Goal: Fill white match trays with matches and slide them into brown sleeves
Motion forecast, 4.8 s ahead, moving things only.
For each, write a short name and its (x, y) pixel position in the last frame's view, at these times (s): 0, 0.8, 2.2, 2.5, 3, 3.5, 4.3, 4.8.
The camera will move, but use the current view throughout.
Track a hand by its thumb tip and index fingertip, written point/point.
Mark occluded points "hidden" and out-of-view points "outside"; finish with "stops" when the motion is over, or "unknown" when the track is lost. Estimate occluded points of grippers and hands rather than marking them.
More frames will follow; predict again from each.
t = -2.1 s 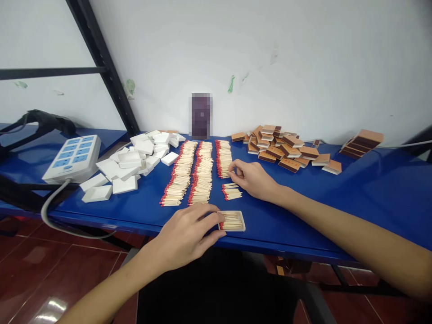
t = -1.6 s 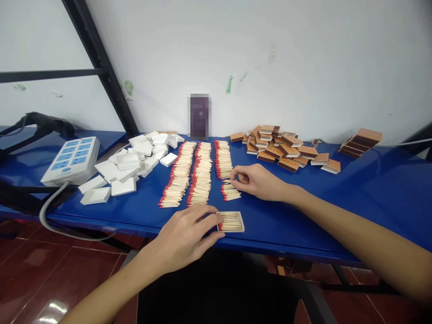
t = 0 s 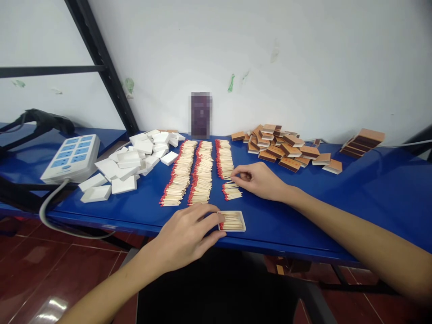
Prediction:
right hand: (233, 179)/(232, 182) (232, 179)/(228, 181) (241, 182)/(239, 183) (241, 181)/(238, 183) (233, 189)/(228, 183) (233, 199)/(228, 187) (232, 199)/(232, 197) (232, 200)/(231, 201)

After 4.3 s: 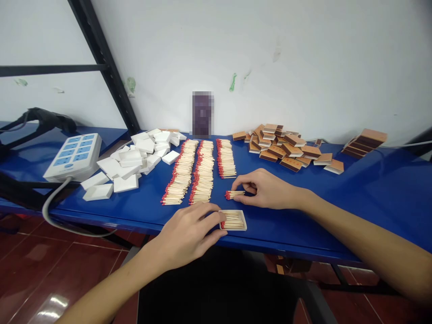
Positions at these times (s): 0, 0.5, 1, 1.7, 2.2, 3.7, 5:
bunch of red-tipped matches: (234, 194) (234, 196) (234, 195) (234, 195) (234, 194) (234, 190) (230, 216)
left hand: (224, 231)/(225, 223) (224, 232)/(225, 222) (223, 232)/(225, 224) (224, 232)/(225, 222) (223, 232)/(225, 222) (224, 231)/(226, 218) (222, 230)/(225, 210)
right hand: (233, 198)/(234, 196) (234, 199)/(232, 200) (234, 199)/(233, 199) (235, 198)/(233, 199) (235, 194)/(236, 197) (236, 191)/(239, 193) (233, 221)/(231, 220)

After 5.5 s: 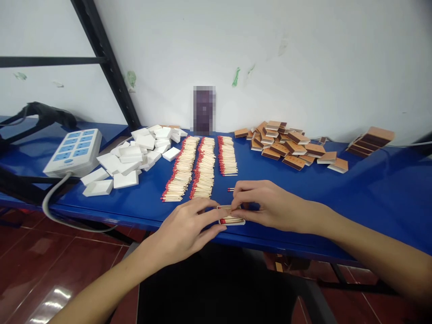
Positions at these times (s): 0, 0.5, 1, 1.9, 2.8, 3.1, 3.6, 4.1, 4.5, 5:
brown matchbox sleeve: (294, 162) (294, 162) (294, 162) (294, 162) (292, 160) (288, 164) (262, 206) (254, 212) (247, 214) (234, 220)
red-tipped match: (232, 190) (232, 190) (235, 191) (230, 214) hidden hidden hidden hidden hidden hidden
left hand: (223, 228)/(232, 217) (223, 228)/(233, 213) (223, 228)/(231, 218) (225, 229)/(225, 213) (223, 225)/(230, 215) (223, 225)/(231, 211) (223, 225)/(230, 208) (223, 226)/(228, 214) (222, 227)/(228, 205) (230, 247)/(229, 207)
right hand: (235, 215)/(235, 217) (235, 214)/(241, 218) (241, 190)/(245, 195) (236, 222)/(243, 224) (290, 165)/(295, 165) (284, 162)/(292, 163) (268, 217)/(260, 204) (260, 224)/(254, 209) (248, 228)/(245, 210) (238, 233)/(234, 219)

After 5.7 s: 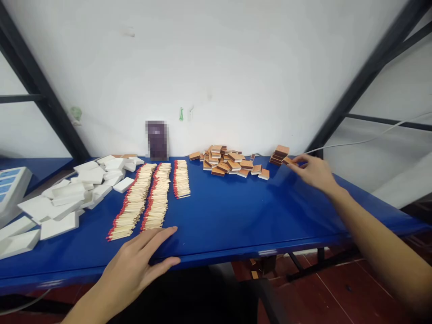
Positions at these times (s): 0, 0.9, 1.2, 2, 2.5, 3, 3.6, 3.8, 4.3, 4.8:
brown matchbox sleeve: (289, 161) (277, 163) (273, 166) stops
brown matchbox sleeve: (264, 174) (264, 174) (265, 175) (239, 196) stops
white match tray: hidden hidden hidden (64, 209) (77, 207) (191, 247) (190, 243) (185, 249) (187, 253) (184, 262)
left hand: (174, 260)/(176, 230) (162, 251)/(169, 244) (96, 213)/(97, 209) (70, 210)/(68, 205) (81, 213)/(78, 203) (190, 236)/(195, 238) (188, 268)/(184, 234) (182, 260)/(182, 239) (184, 265)/(183, 246) (182, 279)/(181, 249)
right hand: (287, 165)/(290, 165) (276, 165)/(275, 165) (263, 174)/(260, 173) (241, 191)/(236, 186) (191, 191)/(191, 191) (184, 198)/(177, 188) (185, 204)/(180, 204) (186, 208)/(181, 209) (186, 210)/(183, 210) (195, 206)/(194, 209)

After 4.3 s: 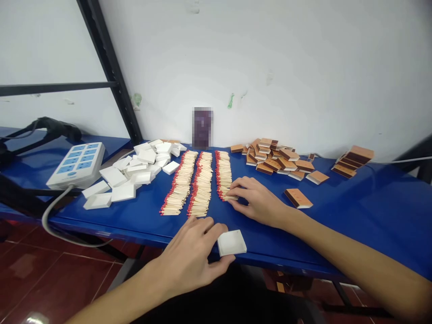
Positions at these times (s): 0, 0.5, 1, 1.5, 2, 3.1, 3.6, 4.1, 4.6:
white match tray: (232, 243) (234, 252) (227, 264) (231, 268) (225, 237) stops
red-tipped match: hidden hidden hidden (228, 200) (228, 203) (229, 211) stops
left hand: (228, 254)/(227, 235) (230, 267)/(231, 238) (222, 284)/(227, 251) (223, 285)/(230, 260) (221, 247)/(221, 226) stops
right hand: (230, 200)/(225, 199) (239, 198)/(237, 201) (244, 198)/(247, 200) (239, 200)/(239, 202) (235, 203)/(236, 206) (233, 199)/(233, 203) (233, 204)/(235, 209) (232, 206)/(235, 210) (232, 198)/(233, 202)

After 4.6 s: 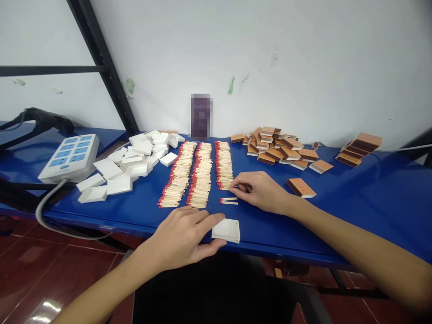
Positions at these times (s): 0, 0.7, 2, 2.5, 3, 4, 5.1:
red-tipped match: (226, 189) (226, 190) (225, 193) (226, 198) stops

